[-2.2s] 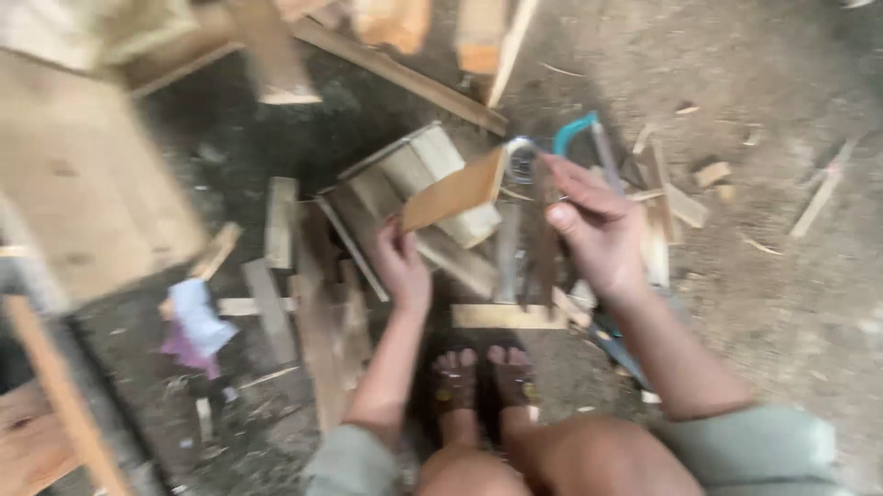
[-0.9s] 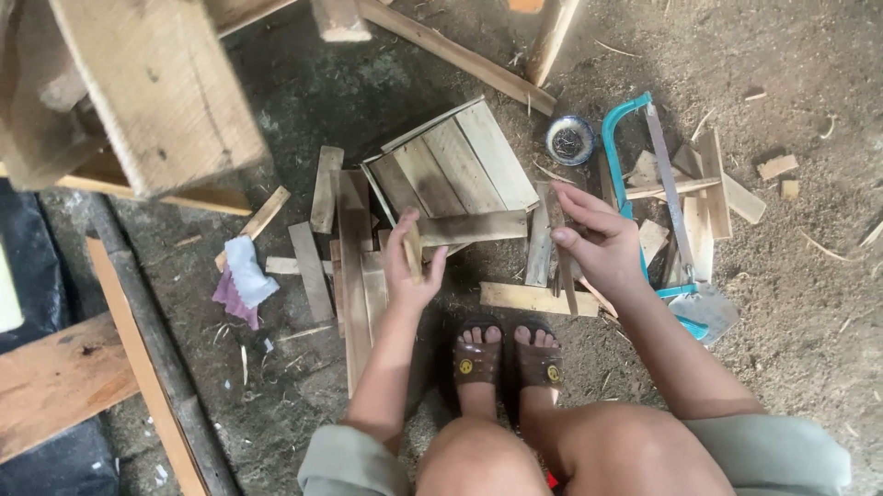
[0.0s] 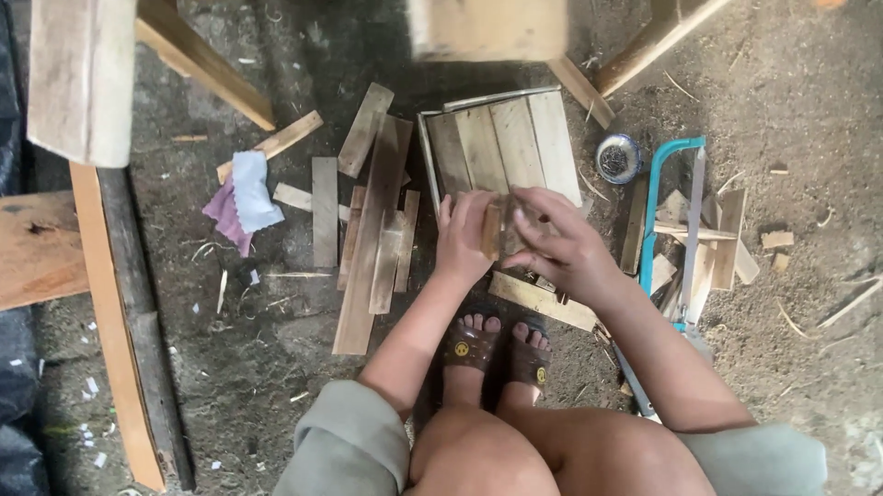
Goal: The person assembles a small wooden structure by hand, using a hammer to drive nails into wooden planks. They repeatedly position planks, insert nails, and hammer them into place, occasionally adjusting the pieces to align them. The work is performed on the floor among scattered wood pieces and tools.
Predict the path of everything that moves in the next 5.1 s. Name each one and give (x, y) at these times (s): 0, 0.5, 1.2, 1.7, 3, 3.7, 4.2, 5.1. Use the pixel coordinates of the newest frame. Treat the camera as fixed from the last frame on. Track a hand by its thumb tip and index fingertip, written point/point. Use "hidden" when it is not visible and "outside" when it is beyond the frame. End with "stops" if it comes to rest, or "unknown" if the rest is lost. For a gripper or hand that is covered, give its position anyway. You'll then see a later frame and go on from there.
L-shaped piece of two joined planks: (491, 231) (494, 228) (495, 230) (493, 231) (490, 226) (499, 223) (506, 221) (512, 208)
short pale plank with nails at one end: (531, 237) (524, 228) (544, 225) (569, 223) (573, 233) (590, 223) (581, 215) (574, 206)
left hand: (491, 239)/(496, 195) (499, 236)/(493, 191) (521, 250)/(500, 190) (516, 249)/(506, 195) (509, 256)/(502, 181) (508, 232)/(503, 191) (506, 218)/(516, 181) (524, 217)/(516, 157)
right hand: (503, 256)/(505, 213) (493, 248)/(498, 205) (494, 245)/(494, 209) (500, 248)/(500, 217) (495, 249)/(496, 216) (500, 259)/(501, 211) (546, 254)/(557, 166) (563, 239)/(557, 178)

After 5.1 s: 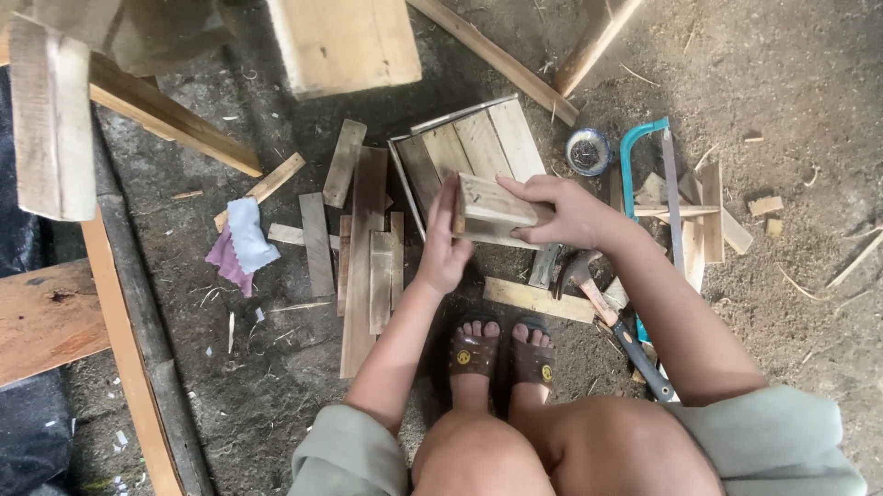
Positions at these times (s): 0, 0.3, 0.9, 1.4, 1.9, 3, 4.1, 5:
L-shaped piece of two joined planks: (462, 218) (461, 218) (465, 220) (466, 219) (447, 210) (489, 224) (439, 218) (437, 222)
claw hammer: (607, 316) (607, 316) (607, 316) (607, 316) (607, 316) (610, 301) (708, 254) (595, 235)
left hand: (472, 223)/(458, 172) (463, 220)/(453, 168) (461, 212)/(449, 156) (465, 211)/(450, 154) (492, 237)/(454, 141) (469, 228)/(453, 158) (472, 241)/(454, 170) (476, 243)/(454, 178)
right hand: (517, 238)/(502, 184) (518, 236)/(499, 181) (507, 225)/(501, 177) (511, 223)/(499, 169) (517, 219)/(510, 181) (603, 270)/(610, 259) (681, 252)/(706, 242) (550, 236)/(576, 243)

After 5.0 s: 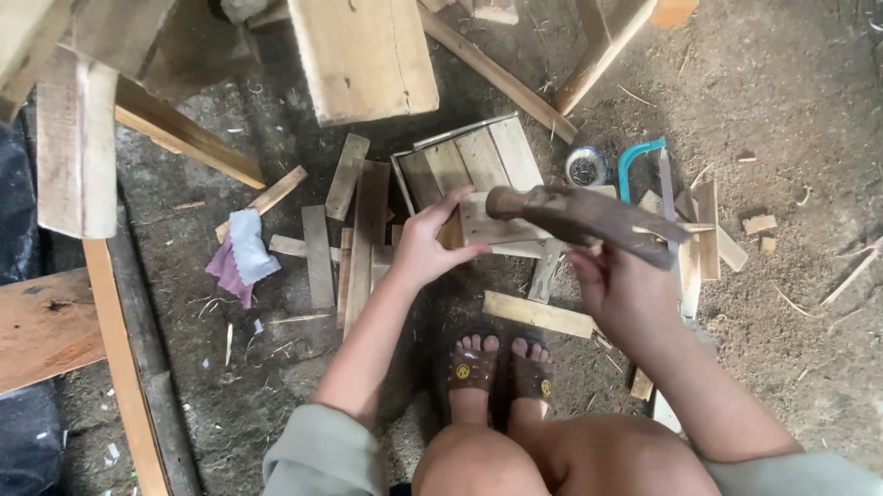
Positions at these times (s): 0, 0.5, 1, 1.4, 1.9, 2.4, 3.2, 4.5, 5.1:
L-shaped piece of two joined planks: (451, 231) (452, 236) (456, 236) (451, 232) (441, 227) (476, 227) (489, 234) (443, 214) (452, 227)
short pale plank with nails at one end: (535, 214) (537, 218) (541, 220) (536, 220) (524, 193) (507, 176) (518, 200) (529, 216) (534, 215)
claw hammer: (607, 248) (556, 263) (597, 240) (602, 246) (642, 268) (614, 348) (617, 341) stops
left hand: (488, 253)/(469, 190) (487, 257)/(471, 192) (490, 255)/(469, 193) (489, 254)/(464, 189) (479, 235)/(448, 171) (464, 228)/(426, 168) (468, 239)/(438, 177) (470, 241)/(441, 179) (485, 253)/(469, 181)
right hand: (564, 248)/(589, 255) (540, 272)/(561, 284) (571, 255)/(595, 245) (577, 268)/(597, 254) (633, 270)/(637, 265) (596, 329)/(598, 317) (546, 245)/(538, 167) (556, 248)/(553, 213) (561, 242)/(557, 211)

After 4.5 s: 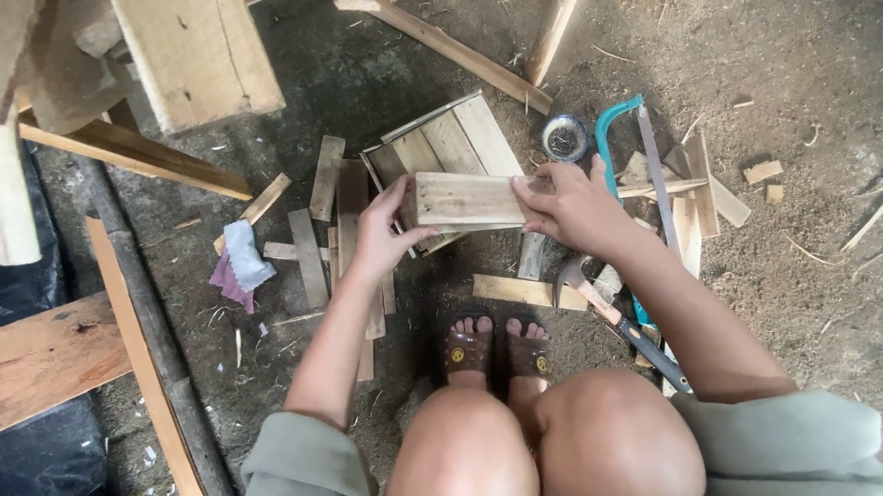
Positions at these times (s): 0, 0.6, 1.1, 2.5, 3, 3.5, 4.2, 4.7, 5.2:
L-shaped piece of two joined planks: (410, 209) (411, 221) (417, 225) (487, 223) (492, 220) (417, 228) stops
short pale plank with nails at one end: (494, 200) (493, 198) (500, 201) (502, 180) (500, 185) (502, 187) (497, 193) stops
claw hammer: (607, 311) (607, 311) (607, 311) (621, 314) (612, 314) (684, 262) (517, 244) (536, 247) (502, 256)
left hand: (439, 232)/(404, 176) (447, 242)/(421, 174) (450, 235)/(429, 184) (448, 235)/(429, 177) (449, 238)/(427, 178) stops
right hand: (524, 228)/(519, 193) (526, 222)/(520, 192) (537, 224)/(529, 187) (587, 309)/(597, 289) (587, 308)/(596, 294) (669, 270)/(660, 288) (518, 255)/(546, 262) (530, 260)/(548, 251) (506, 266)/(531, 272)

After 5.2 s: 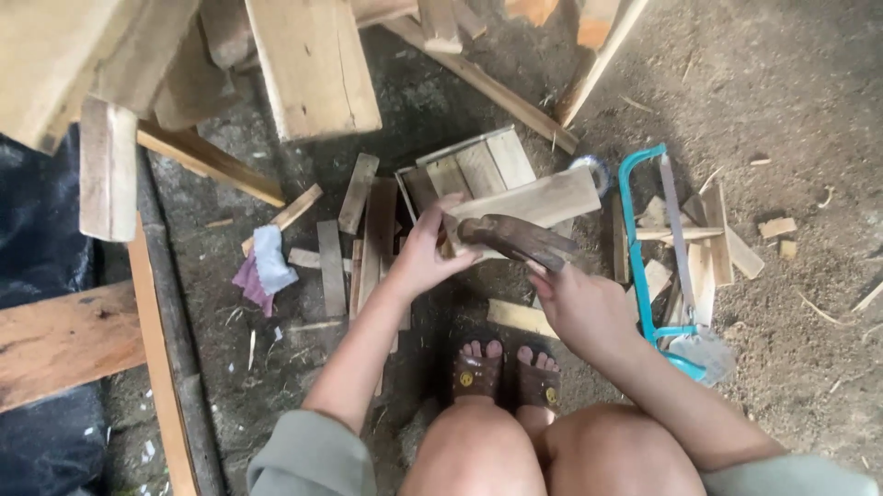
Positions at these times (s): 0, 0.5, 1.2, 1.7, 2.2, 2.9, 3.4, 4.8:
L-shaped piece of two joined planks: (446, 241) (447, 244) (449, 246) (451, 244) (452, 243) (455, 242) (454, 244) (462, 233)
short pale plank with nails at one end: (524, 209) (523, 209) (519, 208) (518, 213) (522, 212) (513, 201) (514, 203) (543, 220)
claw hammer: (541, 265) (576, 249) (588, 257) (537, 270) (585, 241) (622, 321) (608, 319) (604, 318)
left hand: (478, 249)/(461, 196) (481, 252)/(459, 203) (482, 254)/(461, 200) (481, 237)/(465, 195) (482, 252)/(461, 192) (488, 253)/(460, 204) stops
right hand: (535, 278)/(558, 287) (560, 269)/(583, 267) (571, 278)/(595, 263) (530, 277)/(553, 278) (565, 264)/(589, 270) (610, 320)/(618, 299) (588, 286)/(601, 257) (481, 259)/(482, 209)

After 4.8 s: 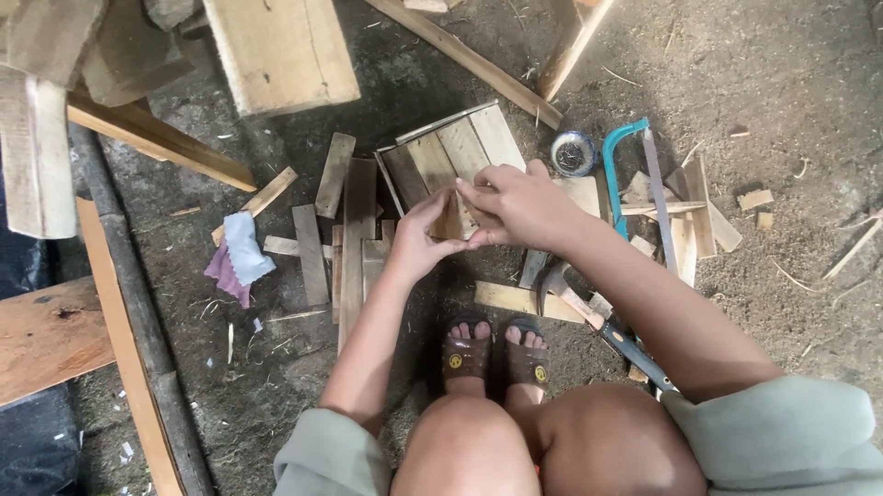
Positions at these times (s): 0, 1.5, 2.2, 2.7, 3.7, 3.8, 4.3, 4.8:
L-shaped piece of two joined planks: (447, 220) (444, 230) (450, 230) (503, 225) (447, 237) stops
short pale plank with nails at one end: (530, 205) (532, 190) (548, 190) (528, 180) (520, 183) (521, 184) (519, 193) (515, 191)
claw hammer: (593, 317) (593, 317) (593, 317) (593, 317) (631, 293) (642, 291) (562, 255) (560, 268)
right hand: (468, 247)/(468, 195) (490, 232)/(465, 202) (486, 189)/(481, 135) (647, 204)/(660, 194) (613, 305)/(626, 295) (613, 298)/(635, 284) (553, 260)/(567, 259) (543, 275)/(554, 281)

